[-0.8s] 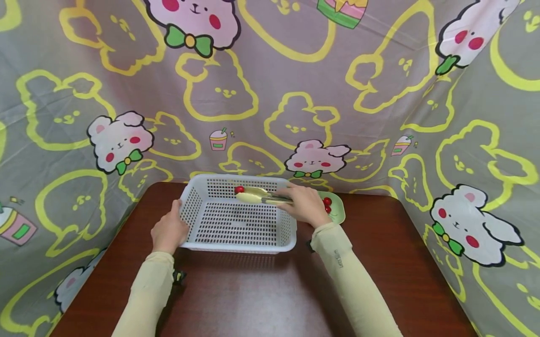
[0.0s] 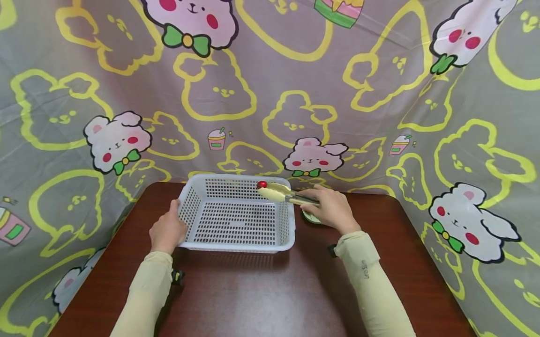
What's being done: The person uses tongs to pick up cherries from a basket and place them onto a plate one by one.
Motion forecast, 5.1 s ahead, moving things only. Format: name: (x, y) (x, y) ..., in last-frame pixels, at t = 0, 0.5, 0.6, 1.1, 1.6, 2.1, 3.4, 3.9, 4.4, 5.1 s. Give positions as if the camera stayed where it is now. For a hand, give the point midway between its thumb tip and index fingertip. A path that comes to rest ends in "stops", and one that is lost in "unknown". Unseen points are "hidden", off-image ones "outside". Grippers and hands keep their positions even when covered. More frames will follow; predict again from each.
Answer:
metal tongs with pale yellow tips: (287, 195) (307, 195) (311, 195) (328, 200) (336, 205) (341, 213) (348, 221) (347, 220) (347, 215) (343, 216)
red cherry tomato: (262, 185) (281, 183) (285, 183) (303, 186) (311, 192) (318, 201) hidden hidden (323, 217) (323, 217)
right hand: (300, 200) (318, 202) (323, 203) (339, 207) (348, 213) (354, 220) (359, 226) (359, 227) (359, 222) (356, 221)

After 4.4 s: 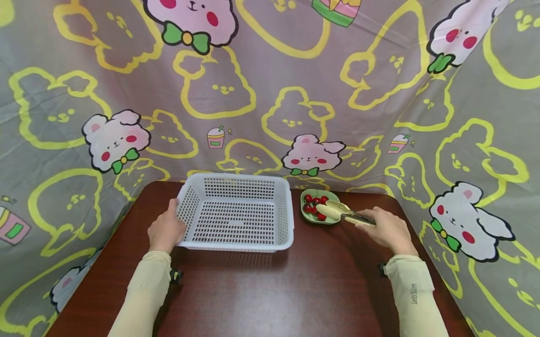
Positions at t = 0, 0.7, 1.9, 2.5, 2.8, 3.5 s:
metal tongs with pale yellow tips: (346, 214) (342, 215) (337, 244) stops
right hand: (357, 221) (355, 220) (347, 246) (347, 248) stops

